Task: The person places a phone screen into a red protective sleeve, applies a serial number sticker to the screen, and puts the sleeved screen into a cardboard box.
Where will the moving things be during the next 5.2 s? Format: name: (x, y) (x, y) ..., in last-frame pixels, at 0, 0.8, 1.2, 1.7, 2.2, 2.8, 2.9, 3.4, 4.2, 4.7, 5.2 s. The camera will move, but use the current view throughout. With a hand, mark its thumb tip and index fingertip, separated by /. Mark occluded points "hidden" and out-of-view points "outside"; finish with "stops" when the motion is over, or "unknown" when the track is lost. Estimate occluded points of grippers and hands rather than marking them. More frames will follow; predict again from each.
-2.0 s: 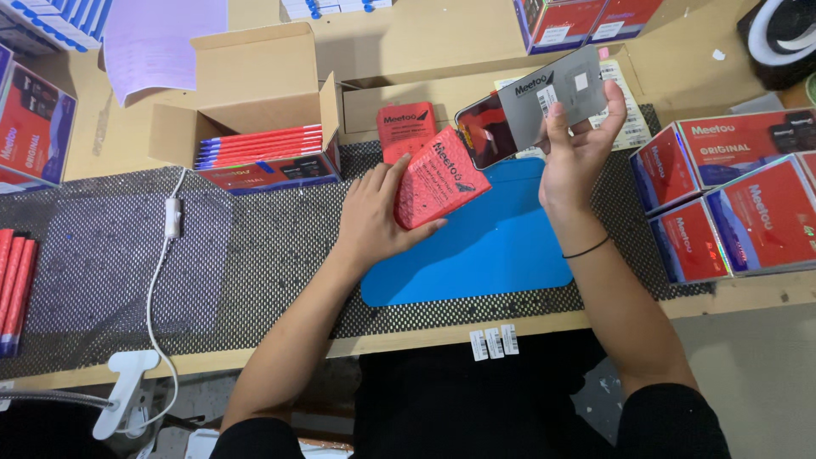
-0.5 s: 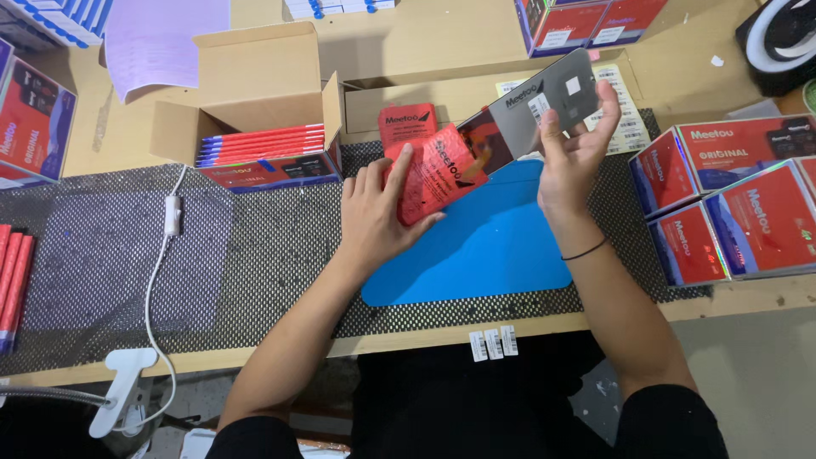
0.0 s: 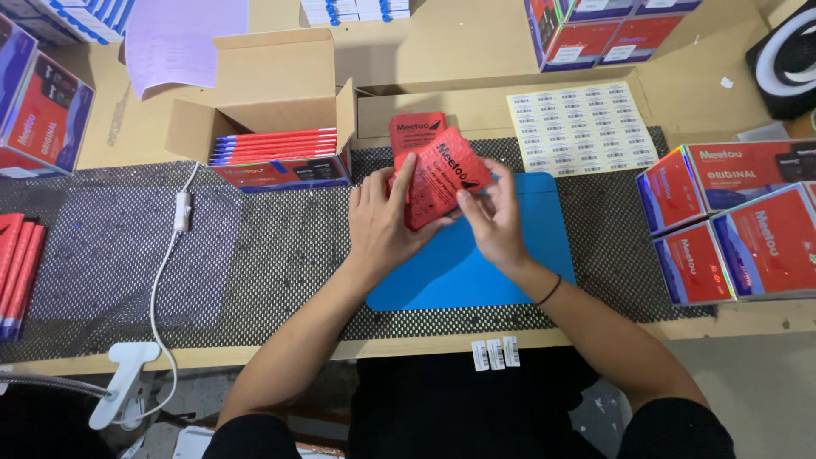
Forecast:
red Meetoo protective sleeve: (442, 179) (258, 124) (287, 127) hidden hidden hidden hidden hidden hidden hidden hidden
red Meetoo protective sleeve: (416, 133) (416, 133) (416, 133) (416, 133) (416, 133) (429, 154) (427, 155) (425, 160) (471, 189) (461, 187) (470, 197)
left hand: (449, 220)/(411, 154) (223, 134)/(239, 120) (271, 124)/(280, 121) (316, 134)/(322, 119) (449, 217)/(454, 212) (436, 208)/(434, 203) (421, 197)/(416, 189) (397, 180)/(395, 183) (472, 261)/(434, 166) (441, 231)/(430, 166) (440, 232)/(446, 175)
right hand: (461, 194)/(477, 162) (463, 215)/(490, 168) (459, 217)/(481, 170) (442, 221)/(436, 212) (457, 214)/(459, 222) (447, 215)/(447, 218) (450, 215)/(445, 215) (471, 190)/(465, 188) (510, 156)/(514, 155) (515, 156)/(507, 155) (519, 194)/(503, 190)

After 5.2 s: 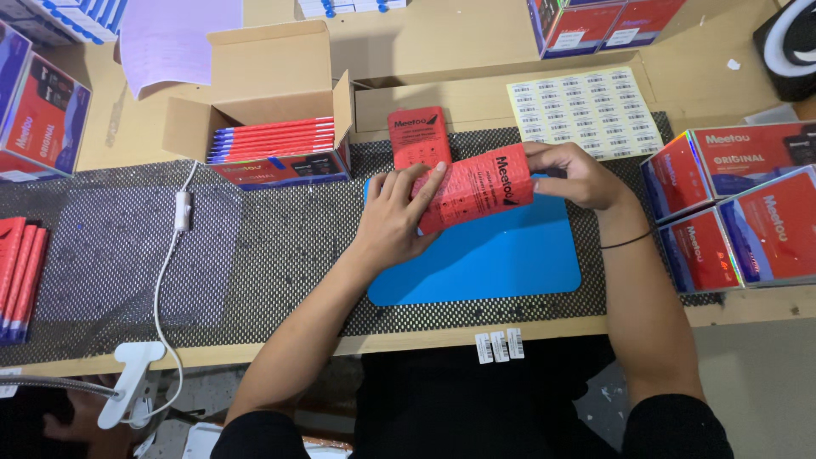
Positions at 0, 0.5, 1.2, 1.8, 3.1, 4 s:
red Meetoo protective sleeve: (469, 189) (448, 166) (426, 149) (416, 146) stops
phone screen with grey back and orange flex cable: hidden (564, 108) (529, 155) (471, 213) (467, 131) (461, 133)
left hand: (441, 224)/(444, 167) (447, 224)/(430, 172) (426, 191)/(418, 166) (450, 208)/(456, 181) (456, 222)/(463, 216) (441, 221)/(464, 225)
right hand: (519, 184)/(503, 180) (638, 86)/(617, 108) (587, 106)/(576, 128) (496, 159)/(505, 191) (483, 183)/(469, 168) (481, 183)/(468, 171)

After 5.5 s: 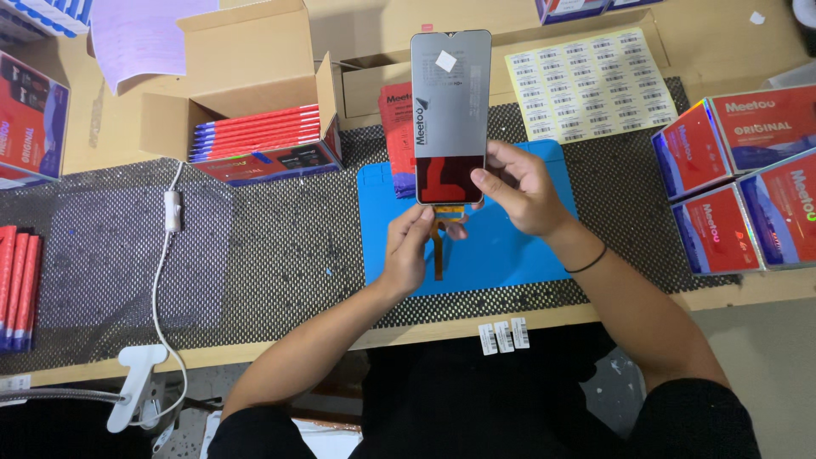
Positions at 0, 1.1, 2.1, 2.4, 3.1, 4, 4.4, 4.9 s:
phone screen with grey back and orange flex cable: (450, 117) (517, 64) (460, 106) (458, 108) (426, 204) (422, 214) (408, 176) (458, 141)
clear printed protective film: hidden hidden hidden hidden hidden hidden (408, 176) (458, 141)
left hand: (429, 206)/(457, 196) (486, 248)/(478, 204) (468, 237)/(468, 225) (462, 229)/(464, 221) (431, 231)/(440, 235) (407, 227)/(417, 210) (338, 174)/(350, 169) (426, 191)/(413, 167)
right hand: (473, 172)/(458, 158) (536, 113)/(520, 98) (487, 158)/(470, 146) (485, 164)/(469, 151) (457, 211)/(457, 227) (440, 237)/(437, 201) (453, 207)/(453, 194) (532, 109)/(533, 99)

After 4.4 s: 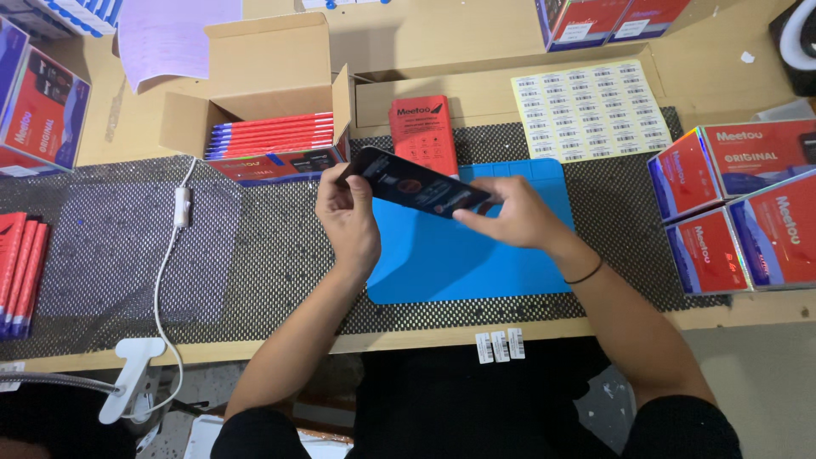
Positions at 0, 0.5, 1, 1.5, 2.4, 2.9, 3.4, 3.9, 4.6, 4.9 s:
phone screen with grey back and orange flex cable: (416, 184) (465, 153) (481, 176) (475, 190) (421, 140) (424, 142) (428, 141) (437, 145) stops
clear printed protective film: (416, 184) (465, 153) (481, 176) (475, 190) (449, 171) (480, 177) (488, 181) (489, 186) stops
left hand: (351, 177)/(361, 173) (433, 199)/(421, 175) (470, 234)/(464, 196) (477, 243)/(476, 209) (441, 204)/(417, 171) (445, 206)/(417, 160) (446, 211)/(412, 153) (448, 217)/(421, 163) (450, 217)/(428, 166) (448, 218)/(427, 169)
right hand: (457, 215)/(458, 203) (536, 128)/(536, 119) (544, 123)/(544, 123) (508, 143)/(517, 143) (501, 174)/(509, 171) (548, 142)/(555, 142) (562, 142)/(574, 143) (561, 146)/(572, 143) (554, 152)/(564, 147) (554, 150)/(565, 145)

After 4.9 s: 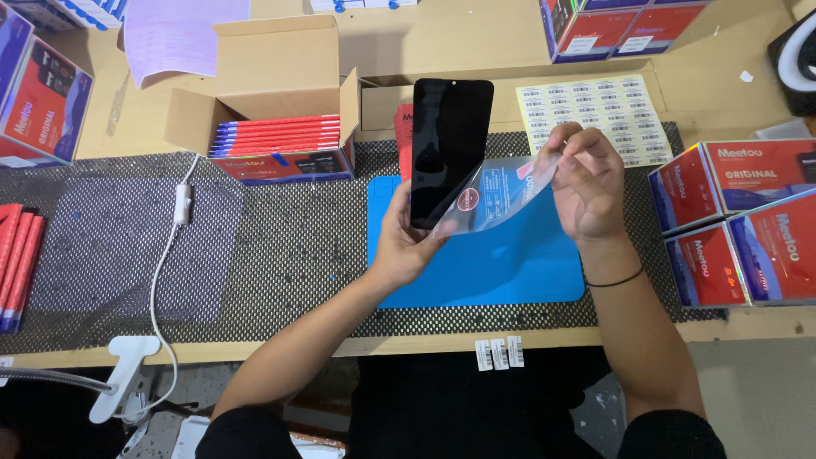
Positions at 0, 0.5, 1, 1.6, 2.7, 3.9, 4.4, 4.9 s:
phone screen with grey back and orange flex cable: (447, 154) (442, 151) (434, 147) (450, 142) (441, 143) (482, 180) stops
clear printed protective film: (492, 195) (488, 190) (453, 202) (428, 260) (424, 265) (501, 207) (502, 201) (500, 200)
left hand: (454, 223)/(435, 174) (452, 221)/(431, 171) (445, 213)/(420, 165) (459, 221)/(436, 164) (454, 233)/(421, 164) (465, 242)/(464, 184) (467, 246)/(469, 189) (465, 249)/(466, 189)
right hand: (563, 160)/(573, 156) (561, 160)/(572, 158) (495, 229)/(499, 228) (419, 335)/(413, 332) (427, 340)/(415, 343) (569, 176)/(575, 180) (572, 162)/(575, 166) (570, 158)/(571, 161)

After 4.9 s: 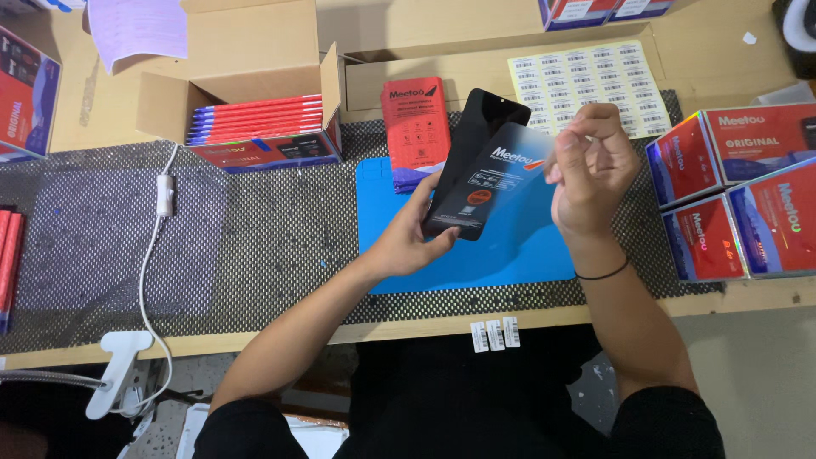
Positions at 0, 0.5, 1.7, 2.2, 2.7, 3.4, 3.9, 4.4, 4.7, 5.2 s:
phone screen with grey back and orange flex cable: (476, 163) (476, 164) (487, 180) stops
left hand: (458, 231)/(457, 167) (463, 234)/(459, 168) (457, 232)/(468, 179) (456, 233)/(468, 180) (457, 233)/(467, 181) (459, 240)/(470, 183) stops
right hand: (566, 131)/(567, 133) (569, 132)/(568, 134) (557, 136)/(558, 139) (558, 130)/(560, 133) (563, 125)/(564, 128) (549, 117)/(552, 118) (545, 116)/(550, 116) stops

